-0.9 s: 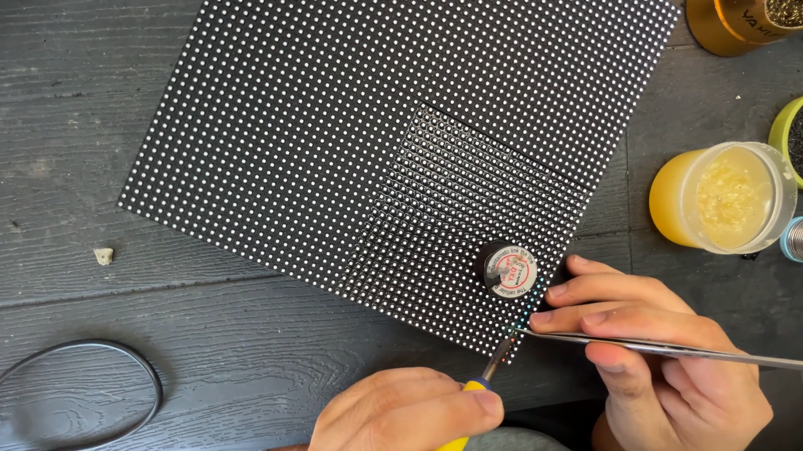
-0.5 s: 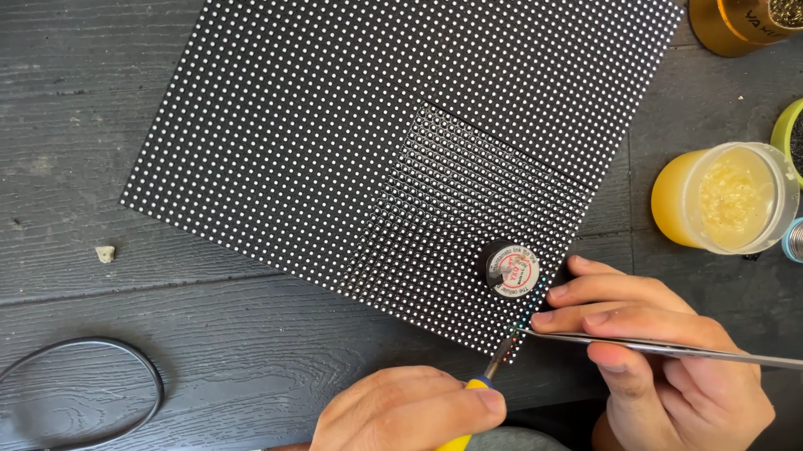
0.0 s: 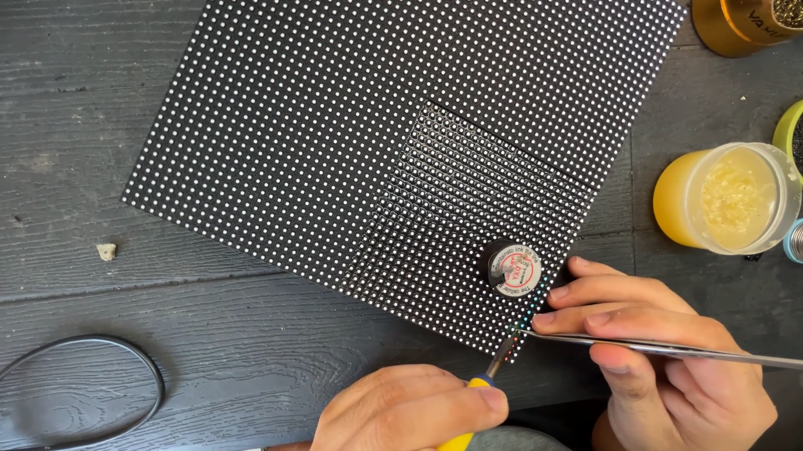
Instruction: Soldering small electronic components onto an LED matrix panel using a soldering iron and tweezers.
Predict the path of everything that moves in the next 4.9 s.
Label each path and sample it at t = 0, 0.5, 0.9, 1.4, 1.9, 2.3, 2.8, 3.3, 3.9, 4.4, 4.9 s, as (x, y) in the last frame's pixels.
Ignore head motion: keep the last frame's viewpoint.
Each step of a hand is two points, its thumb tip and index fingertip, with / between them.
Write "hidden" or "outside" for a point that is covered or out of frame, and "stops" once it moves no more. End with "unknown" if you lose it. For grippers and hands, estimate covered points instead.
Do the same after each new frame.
left hand: (470, 423)/(499, 396) (448, 435)/(498, 396) (430, 446)/(494, 397) (468, 415)/(493, 402) (472, 410)/(498, 397) (466, 412)/(500, 393) (465, 420)/(499, 396) (466, 422)/(499, 398) (460, 411)/(490, 407) (464, 417)/(493, 404) (469, 420)/(497, 396)

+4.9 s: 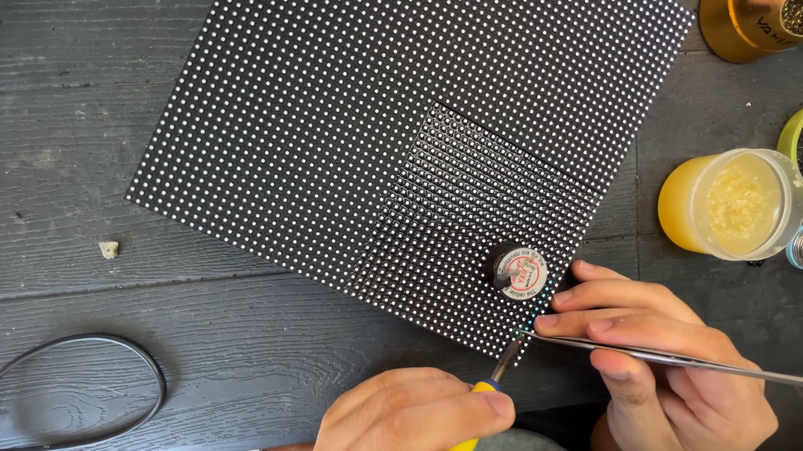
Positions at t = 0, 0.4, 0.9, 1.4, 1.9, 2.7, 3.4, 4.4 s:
yellow-handled soldering iron: (484, 390) (486, 390) (486, 393) (477, 404) (484, 397) stops
left hand: (477, 424)/(503, 399) (478, 427)/(505, 399) (480, 432)/(504, 404) (468, 439)/(497, 420) (481, 431)/(503, 408) (482, 420)/(506, 405) (477, 437)/(504, 413) (484, 422)/(506, 402)

